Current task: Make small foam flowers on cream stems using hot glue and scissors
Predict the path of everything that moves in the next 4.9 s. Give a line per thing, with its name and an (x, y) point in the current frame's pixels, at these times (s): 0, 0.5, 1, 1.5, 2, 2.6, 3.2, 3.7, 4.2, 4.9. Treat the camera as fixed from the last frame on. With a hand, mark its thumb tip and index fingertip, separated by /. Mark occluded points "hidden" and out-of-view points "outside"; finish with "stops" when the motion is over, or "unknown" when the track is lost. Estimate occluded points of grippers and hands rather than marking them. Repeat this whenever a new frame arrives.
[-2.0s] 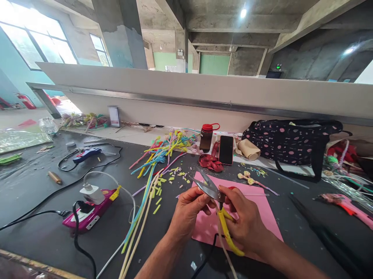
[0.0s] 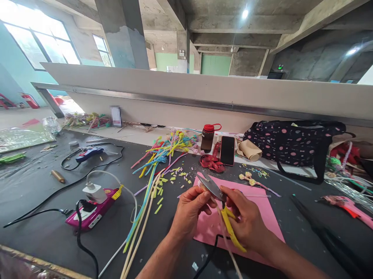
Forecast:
yellow-handled scissors: (223, 206) (236, 197) (243, 189) (297, 222) (304, 238) (301, 237) hidden hidden (341, 272) (341, 272)
cream stem with foam flower: (224, 235) (222, 228) (221, 233) (215, 240) (216, 245) (217, 240) (219, 241) (206, 241) (195, 242) (201, 230)
blue hot glue gun: hidden (239, 200) (239, 200) (239, 200) (239, 200) (239, 200) (239, 199) (251, 191) (261, 196) (264, 211)
left hand: (211, 193)/(211, 197) (210, 192)/(212, 193) (215, 196)/(219, 199) (213, 192)/(215, 193) (217, 194)/(219, 197) (219, 195)/(219, 197) (218, 196)/(219, 200) (211, 190)/(213, 193) (197, 195)/(199, 197) (200, 207)/(201, 210)
right hand: (228, 212)/(221, 190) (228, 201)/(229, 183) (236, 191)/(234, 177) (288, 222)/(289, 206) (303, 242)/(304, 221) (314, 244)/(298, 218) (246, 210)/(253, 216) (256, 201)/(257, 208) (264, 211)/(264, 215) (268, 229)/(267, 229)

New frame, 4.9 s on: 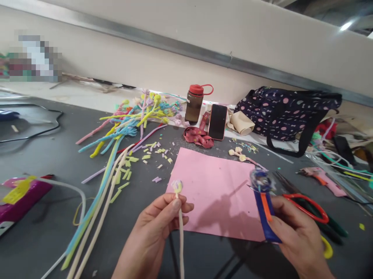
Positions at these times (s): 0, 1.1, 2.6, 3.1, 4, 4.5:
cream stem with foam flower: (181, 232) (191, 222) (198, 246) (187, 250) (186, 252) (196, 253)
blue hot glue gun: (263, 198) (256, 169) (247, 225) stops
left hand: (180, 201)/(182, 202) (192, 182)/(194, 184) (202, 192)/(206, 197) (205, 202)/(210, 210) (207, 205)/(212, 217) (215, 211)/(211, 218)
right hand: (265, 217)/(262, 215) (263, 181)/(249, 188) (224, 183)/(220, 183) (220, 191)/(203, 171) (215, 208)/(194, 178) (216, 208)/(194, 178)

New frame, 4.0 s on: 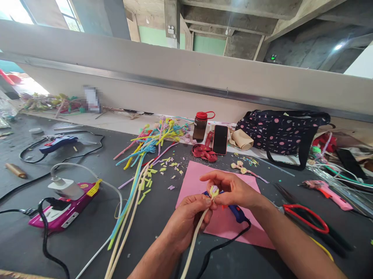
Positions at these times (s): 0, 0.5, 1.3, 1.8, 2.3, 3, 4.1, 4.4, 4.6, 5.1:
cream stem with foam flower: (196, 231) (204, 232) (204, 236) (204, 240) (206, 238) (207, 235) (205, 241) (203, 245) (202, 244) (201, 237)
left hand: (211, 201)/(215, 210) (216, 205)/(214, 211) (219, 206)/(217, 211) (217, 208)/(218, 212) (219, 207)/(216, 210) (219, 209)/(218, 215) (221, 210)/(219, 216) (220, 211)/(222, 217) (211, 203)/(216, 210) (200, 195)/(205, 198)
right hand: (216, 202)/(201, 181) (218, 203)/(201, 181) (234, 193)/(229, 191) (231, 211)/(217, 204) (232, 203)/(221, 194) (228, 198)/(219, 191) (225, 188)/(224, 192) (235, 171)/(236, 179) (232, 169)/(235, 182) (215, 181)/(216, 186)

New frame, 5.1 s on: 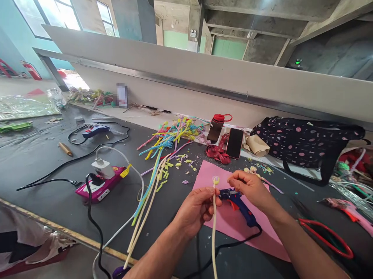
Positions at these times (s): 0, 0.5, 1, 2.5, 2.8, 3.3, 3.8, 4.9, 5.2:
cream stem with foam flower: (214, 228) (222, 231) (211, 216) (207, 213) (211, 217) (238, 219) (232, 218) stops
small yellow-green foam piece: hidden hidden hidden (181, 160) (208, 160) (231, 180) (229, 182) (232, 184) (232, 185)
left hand: (215, 190)/(220, 194) (225, 190)/(228, 193) (209, 183)/(212, 187) (204, 177)/(207, 181) (204, 176)/(207, 181) (230, 182)/(232, 186) (229, 180)/(229, 187) (230, 184)/(231, 192) (231, 184)/(231, 192)
right hand: (230, 180)/(230, 185) (238, 182)/(236, 185) (201, 164)/(199, 167) (183, 165)/(181, 162) (207, 160)/(208, 160) (231, 180)/(232, 181) (231, 180)/(230, 182) (234, 184)/(233, 189) (235, 183)/(235, 189)

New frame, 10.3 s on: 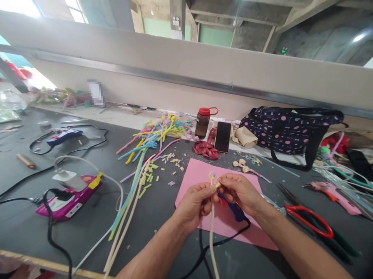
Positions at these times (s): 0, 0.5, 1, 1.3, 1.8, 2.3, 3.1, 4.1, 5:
blue hot glue gun: (233, 206) (233, 206) (233, 206) (233, 206) (233, 206) (233, 206) (233, 206) (233, 206) (226, 192)
right hand: (220, 179)/(221, 190) (220, 183)/(222, 189) (220, 182)/(222, 189) (220, 181)/(221, 192) (219, 185)/(220, 190) (220, 184)/(219, 189) (219, 188)/(220, 193) (222, 183)/(223, 186) (229, 205)/(234, 204)

